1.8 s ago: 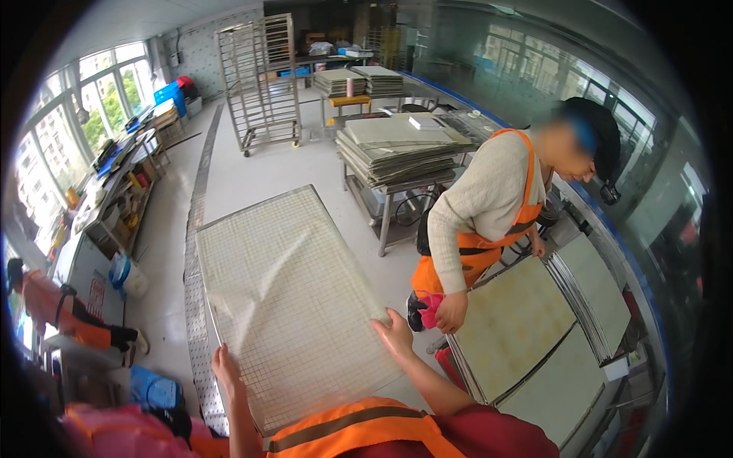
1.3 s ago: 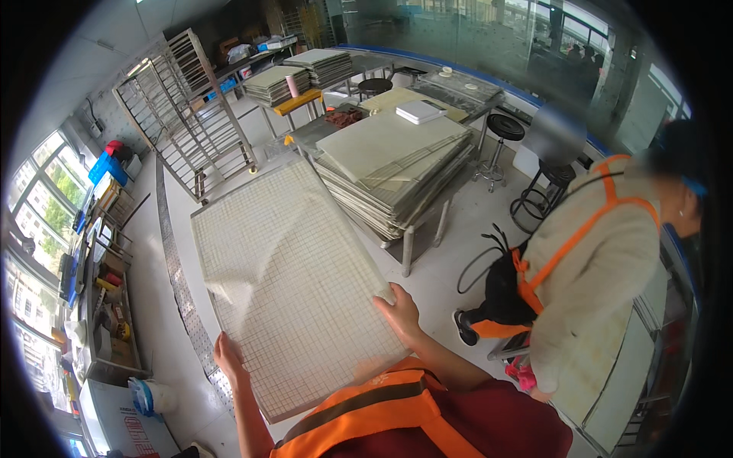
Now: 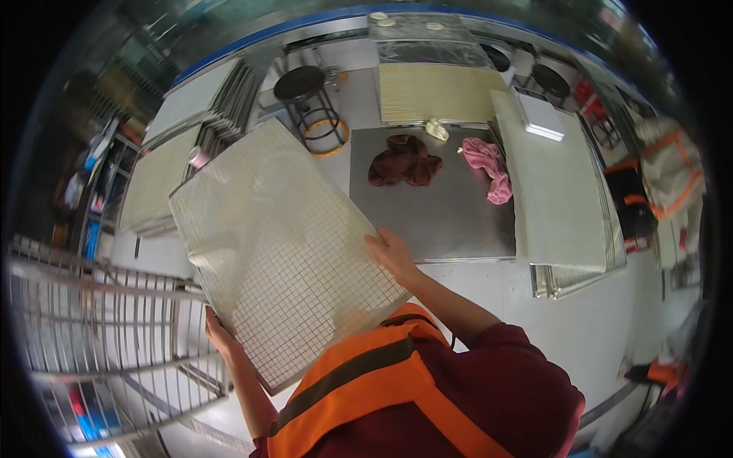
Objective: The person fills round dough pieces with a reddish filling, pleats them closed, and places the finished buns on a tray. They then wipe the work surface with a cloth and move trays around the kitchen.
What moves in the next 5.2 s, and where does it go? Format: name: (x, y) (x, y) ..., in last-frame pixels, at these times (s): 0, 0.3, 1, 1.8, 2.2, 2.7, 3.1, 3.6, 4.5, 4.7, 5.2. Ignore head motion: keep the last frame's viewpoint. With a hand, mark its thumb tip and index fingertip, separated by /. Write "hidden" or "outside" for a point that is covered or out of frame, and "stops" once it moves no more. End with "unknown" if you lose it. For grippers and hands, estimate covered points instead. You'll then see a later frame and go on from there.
wire rack with cream liner sheet: (283, 250) (306, 170) (389, 89) (454, 103) stops
crumpled dough lump: (435, 129) (435, 129) (435, 129) (435, 129) (437, 128) (452, 78) (439, 26) (435, 29) (396, 31) (396, 27) (381, 64)
flat round dough piece: (435, 25) (435, 25) (435, 25) (435, 25) (435, 25) (435, 25) (435, 25) (440, 38) (396, 74) (400, 83) (418, 140)
flat oval dough piece: (378, 16) (378, 16) (378, 16) (378, 16) (378, 16) (378, 23) (379, 18) (378, 18) (378, 34) (380, 36) (384, 40)
left hand: (207, 308)/(218, 303) (215, 182)/(224, 181) (342, 50)/(341, 59) (409, 54)/(412, 54) (362, 38)/(360, 42) (375, 21)/(373, 24) (380, 20)/(374, 23) (380, 19)/(378, 23) (384, 32)/(379, 36) (387, 32)/(382, 36) (390, 35)/(386, 38)
right hand: (368, 240)/(370, 246) (375, 217)/(373, 219) (392, 133)/(400, 141) (464, 178)/(467, 181) (447, 169)/(452, 176) (474, 122)/(472, 121) (455, 41)/(454, 44) (443, 41)/(448, 45) (399, 55)/(400, 57) (404, 55)/(404, 57) (389, 95)/(387, 96)

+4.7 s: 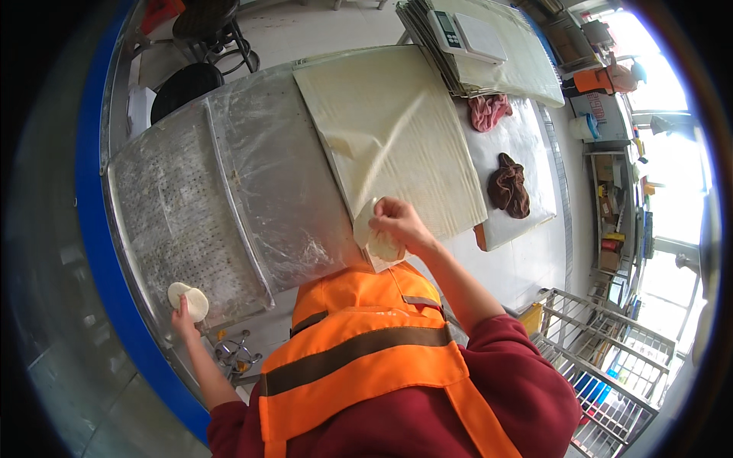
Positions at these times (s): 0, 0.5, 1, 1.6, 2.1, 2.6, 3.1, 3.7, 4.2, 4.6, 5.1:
crumpled dough lump: (386, 245) (428, 251) (400, 255) (475, 217) (405, 208) (249, 250) (206, 288) (207, 287) (214, 285) stops
flat round dough piece: (368, 224) (439, 183) stops
flat oval dough piece: (195, 305) (196, 294) (241, 259) (400, 141) stops
flat round dough piece: (180, 295) (180, 292) (227, 242) (406, 194) stops
left hand: (179, 296)/(183, 302) (180, 288)/(184, 293) (219, 254)/(218, 256) (393, 164)/(388, 169) (360, 198)/(382, 191) (242, 231)/(251, 238) (199, 275)/(209, 280) (200, 274)/(207, 278) (205, 270)/(214, 275) (206, 274)/(213, 279) (211, 275)/(217, 281)
right hand: (373, 222)/(379, 220) (420, 231)/(421, 233) (380, 228)/(372, 237) (447, 191)/(441, 204) (390, 220)/(382, 196) (263, 192)/(259, 194) (200, 108)/(199, 97) (278, 81)/(281, 79) (291, 95)/(286, 91) (309, 117)/(306, 115) (310, 119)/(308, 115)

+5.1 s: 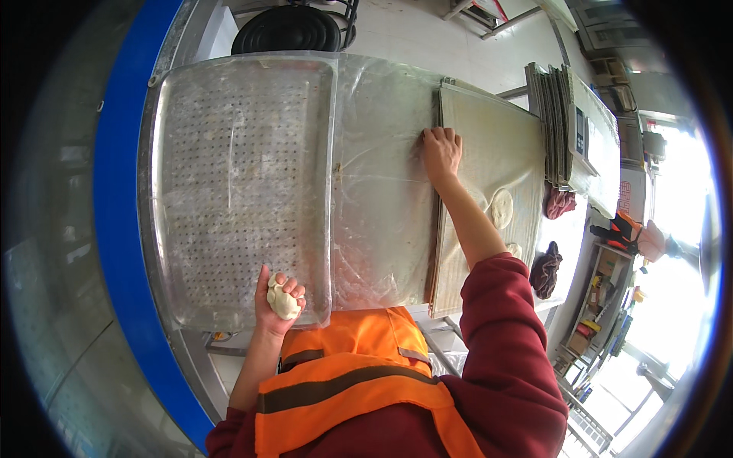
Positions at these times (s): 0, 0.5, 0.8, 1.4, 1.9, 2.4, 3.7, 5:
crumpled dough lump: (282, 299) (286, 309) (324, 326) (367, 374) (368, 379) (456, 330) (545, 294) (600, 264)
left hand: (261, 268)/(276, 283) (264, 280)/(280, 295) (296, 304)/(318, 315) (343, 383)/(353, 372) (349, 370)/(360, 373) (455, 312)/(464, 314) (547, 280)/(550, 285) (603, 256)/(604, 261)
right hand: (428, 142)/(427, 136) (423, 143)/(421, 137) (406, 177)/(393, 177) (373, 374)/(364, 371) (429, 356)/(421, 355) (583, 291)/(583, 285) (597, 289)/(595, 289) (609, 296)/(609, 294)

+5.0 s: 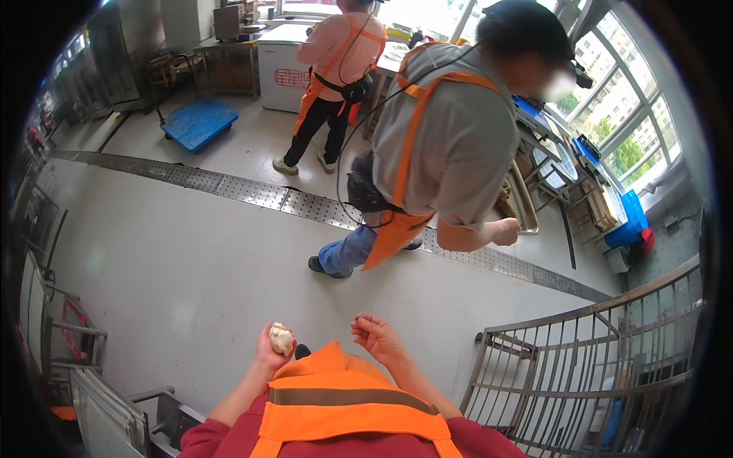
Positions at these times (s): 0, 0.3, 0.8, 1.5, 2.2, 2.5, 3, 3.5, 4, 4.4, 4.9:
crumpled dough lump: (281, 339) (310, 230) (294, 183) (332, 164) (368, 148) (377, 175) (365, 237) (343, 398) outside outside outside
left hand: (268, 322)/(277, 326) (303, 214)/(311, 218) (284, 172)/(295, 174) (287, 155)/(295, 158) (363, 156)/(359, 150) (376, 191)/(365, 178) (373, 264)/(354, 245) (446, 394)/(416, 393) outside outside outside
right hand: (363, 322)/(359, 319) (397, 257)/(395, 256) (412, 131)/(412, 133) (371, 72)/(369, 74) (329, 80)/(325, 75) (357, 108)/(357, 109) (335, 196)/(319, 200) (342, 412)/(339, 411) outside outside outside

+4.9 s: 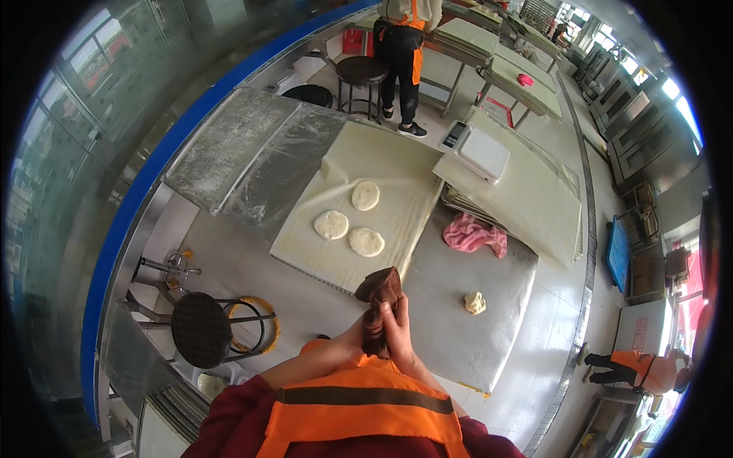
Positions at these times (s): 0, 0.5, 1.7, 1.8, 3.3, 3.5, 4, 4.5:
brown cloth: (379, 300) (301, 244) (168, 162) (202, 158) (250, 122) (302, 122) (305, 140) (317, 132)
perforated metal tray: (229, 147) (229, 147) (209, 142) (198, 140) (196, 133) (189, 134) (186, 145) (186, 140)
left hand: (383, 299)/(395, 306) (308, 247)/(311, 240) (153, 159)/(157, 158) (142, 159)/(144, 159) (129, 158)/(129, 167) (122, 159)/(122, 167) (119, 165)/(121, 171) (118, 157)/(119, 164)
right hand: (388, 302)/(389, 291) (323, 219)/(308, 222) (169, 173)/(168, 158) (210, 162)/(210, 149) (245, 127)/(253, 120) (311, 115)/(314, 113) (292, 139)/(296, 140) (315, 123)/(321, 115)

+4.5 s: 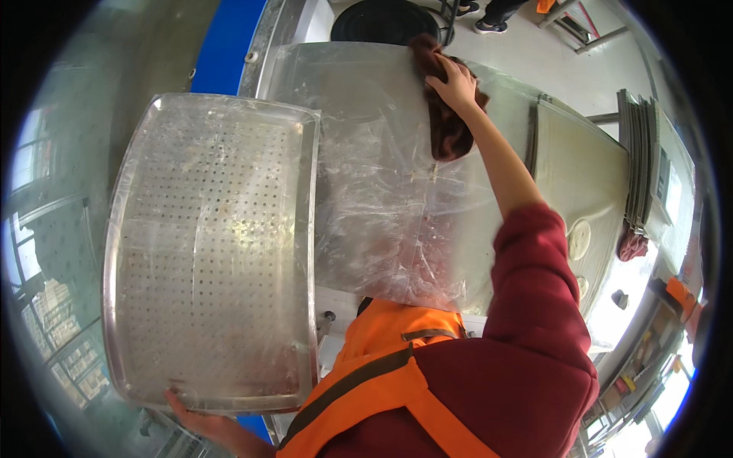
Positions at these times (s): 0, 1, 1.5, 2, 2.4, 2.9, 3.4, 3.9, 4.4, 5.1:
brown cloth: (449, 105) (396, 77) (313, 203) (379, 229) (357, 129) (438, 101) (419, 198) (456, 264) (472, 332) (404, 231)
perforated metal tray: (212, 250) (165, 285) (157, 291) (157, 275) (158, 271) (160, 264) (158, 256) (162, 234) (163, 219) (175, 226)
left hand: (169, 395)/(172, 381) (133, 446)/(133, 433) (134, 453)/(130, 438) (128, 435)/(124, 422) (127, 423)/(125, 412) (130, 414)/(126, 402) (133, 399)/(124, 392) (118, 378)/(113, 368) (113, 353)/(105, 343) (112, 353)/(108, 341)
right hand: (429, 81)/(431, 62) (363, 76)/(365, 55) (291, 225)/(283, 218) (359, 237)/(349, 235) (350, 160)/(342, 141) (412, 119)/(419, 89) (426, 206)/(422, 186) (442, 277)/(452, 263) (452, 332)/(467, 328) (378, 216)/(401, 211)

